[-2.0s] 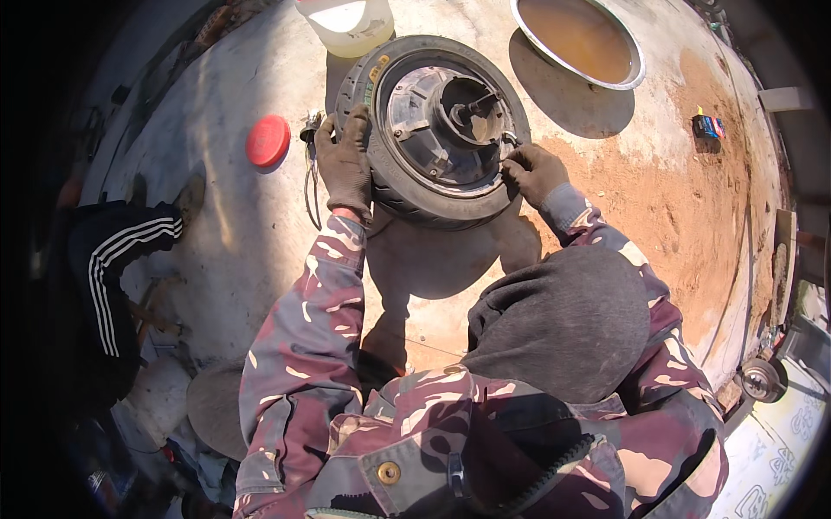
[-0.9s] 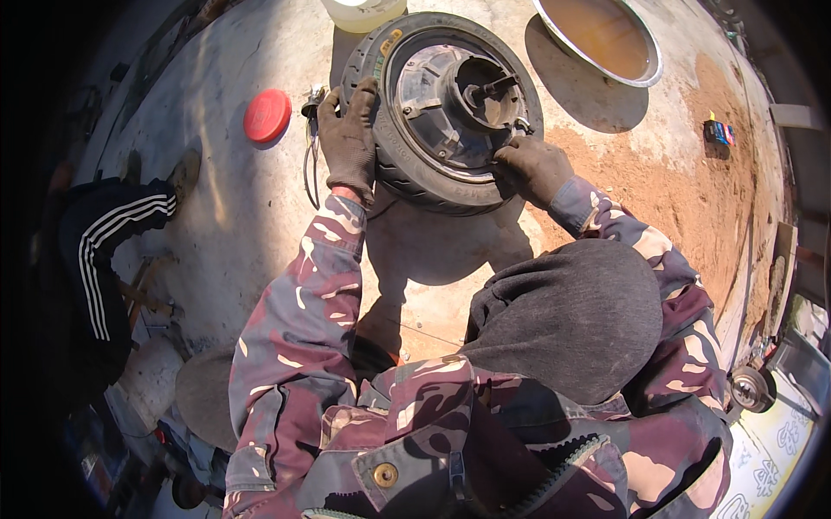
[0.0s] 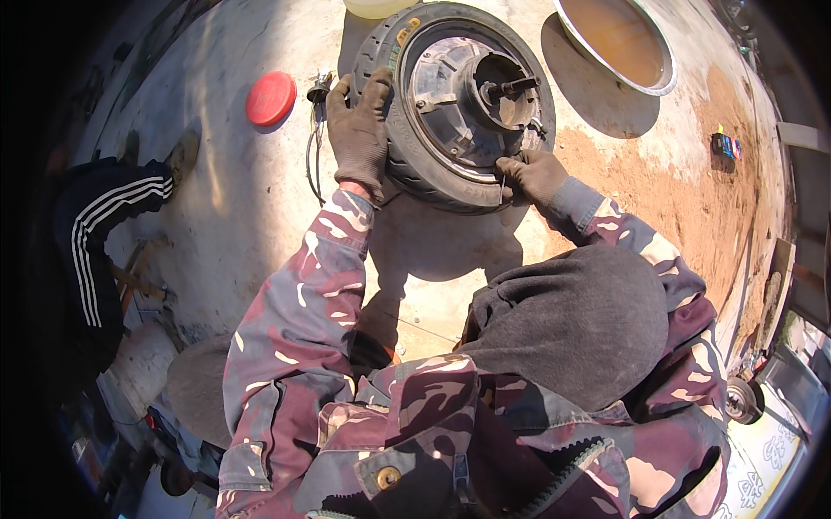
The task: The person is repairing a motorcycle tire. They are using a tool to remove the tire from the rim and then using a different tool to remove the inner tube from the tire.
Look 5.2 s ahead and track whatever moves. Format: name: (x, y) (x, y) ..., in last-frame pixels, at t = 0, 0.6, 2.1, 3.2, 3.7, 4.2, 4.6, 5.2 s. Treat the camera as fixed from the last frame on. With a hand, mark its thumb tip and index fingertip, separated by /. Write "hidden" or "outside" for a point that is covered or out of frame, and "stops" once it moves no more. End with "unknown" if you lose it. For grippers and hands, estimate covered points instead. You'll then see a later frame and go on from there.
small metal wrench: (503, 186) (495, 175) (502, 160) hidden (483, 177) (487, 177) (485, 174) (495, 162)
left hand: (378, 107)/(383, 70) (374, 107)/(378, 69) (373, 107)/(382, 70) (371, 91)/(379, 68) (369, 107)/(378, 70) stops
right hand: (499, 157)/(504, 174) (505, 150)/(496, 163) (514, 167)/(509, 160) (505, 164)/(512, 158) (494, 153)/(490, 166) (496, 154)/(496, 167) (496, 173)/(501, 157) (496, 162)/(501, 155)

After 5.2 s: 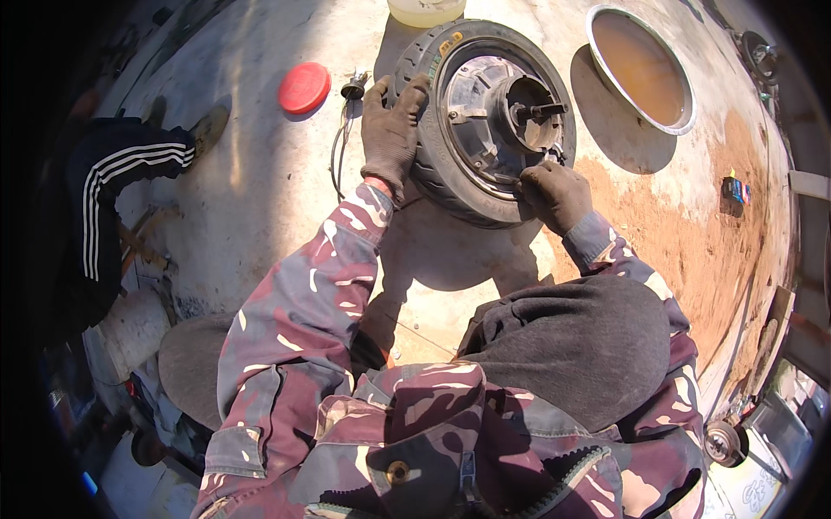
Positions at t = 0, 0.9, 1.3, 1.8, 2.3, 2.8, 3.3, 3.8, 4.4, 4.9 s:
small metal wrench: (521, 184) (536, 203) (536, 187) (536, 187) (531, 182) (534, 181) (550, 173) (553, 180) stops
left hand: (408, 113)/(422, 77) (421, 109)/(412, 87) (416, 110)/(425, 77) (414, 111)/(425, 75) (419, 112)/(430, 75) (418, 113)/(429, 77) (416, 114)/(429, 76) (444, 102)/(402, 86) (440, 92)/(417, 90) (453, 63)/(408, 56)
right hand: (522, 185)/(526, 178) (544, 204)/(543, 189) (554, 197)/(547, 181) (552, 193)/(545, 180) (548, 189)/(540, 182) (545, 186)/(544, 183) (546, 185)/(557, 178) (546, 184)/(557, 194) stops

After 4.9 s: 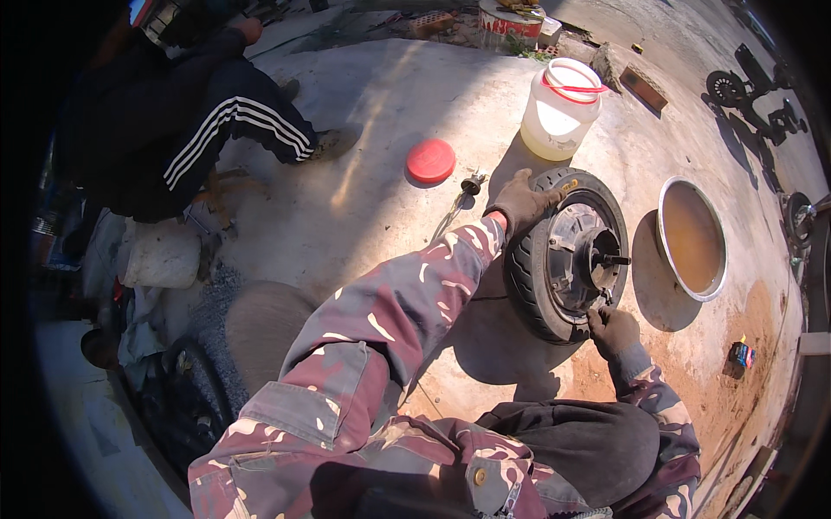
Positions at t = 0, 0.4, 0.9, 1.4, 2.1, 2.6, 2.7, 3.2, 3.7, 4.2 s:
left hand: (558, 195)/(524, 172) (529, 211)/(541, 199) (517, 223)/(533, 212) (508, 222)/(533, 206) (508, 223)/(535, 203) (508, 222)/(532, 201) (508, 221)/(532, 201) (508, 221)/(528, 200) (509, 223)/(530, 200) (533, 225)/(533, 201)
right hand: (590, 311)/(597, 320) (597, 301)/(608, 307) (597, 298)/(604, 308) (600, 306)/(598, 306) (602, 306)/(601, 295) (597, 311)/(598, 303) stops

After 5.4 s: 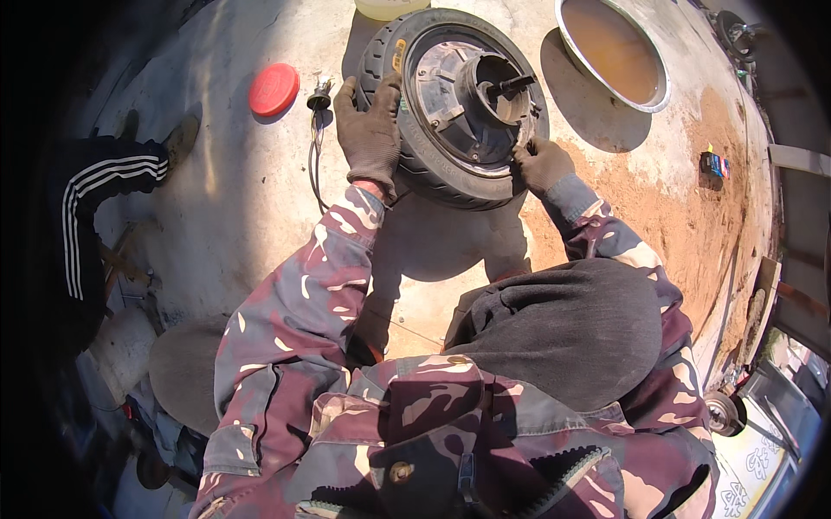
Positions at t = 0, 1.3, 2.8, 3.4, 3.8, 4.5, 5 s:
small metal wrench: (523, 140) (519, 137) (526, 147) (533, 136) (518, 135) (519, 124) hidden
left hand: (387, 101)/(396, 77) (372, 115)/(391, 83) (397, 110)/(388, 84) (380, 114)/(385, 83) (374, 118)/(376, 78) (375, 110)/(378, 78) (411, 96)/(355, 88)
right hand: (512, 148)/(525, 154) (519, 133)/(527, 133) (532, 144)/(536, 146) (536, 138)/(539, 128) (532, 145)/(528, 133) (529, 140)/(530, 138) (528, 137)/(536, 138)

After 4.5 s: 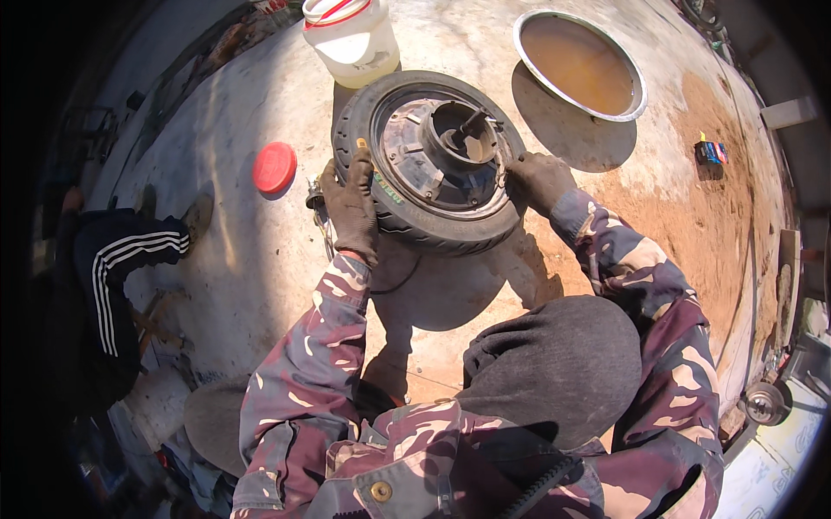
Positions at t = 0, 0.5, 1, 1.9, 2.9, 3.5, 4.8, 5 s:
small metal wrench: (504, 166) hidden hidden hidden (510, 184) (512, 184) (484, 200) (483, 201)
left hand: (366, 180)/(362, 149) (396, 161)/(347, 160) (380, 166)/(360, 160) (382, 168)/(370, 150) (384, 165)/(379, 150) (380, 169)/(382, 151) (373, 171)/(377, 148) (373, 172)/(376, 147)
right hand: (517, 180)/(518, 177) (515, 177)/(524, 175) (515, 177)/(529, 179) (507, 179)/(522, 180) (509, 175)/(525, 176) (510, 178)/(518, 181) (490, 204)/(496, 197) (490, 204)/(496, 197)

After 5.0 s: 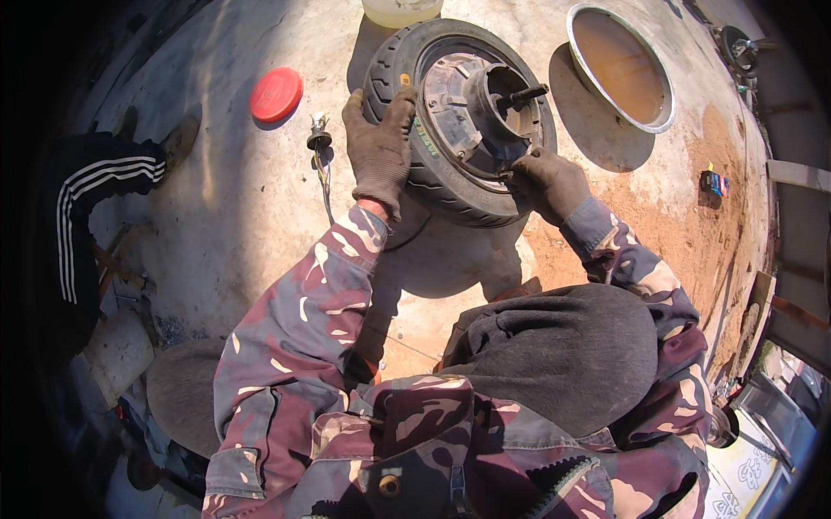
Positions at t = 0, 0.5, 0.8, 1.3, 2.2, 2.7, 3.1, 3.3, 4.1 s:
left hand: (398, 117)/(410, 90) (405, 120)/(415, 95) (409, 117)/(413, 98) (405, 113)/(402, 94) (418, 101)/(382, 90) (422, 92)/(370, 93) (420, 95)/(369, 94) (418, 92)/(366, 89) (400, 56)/(408, 60)

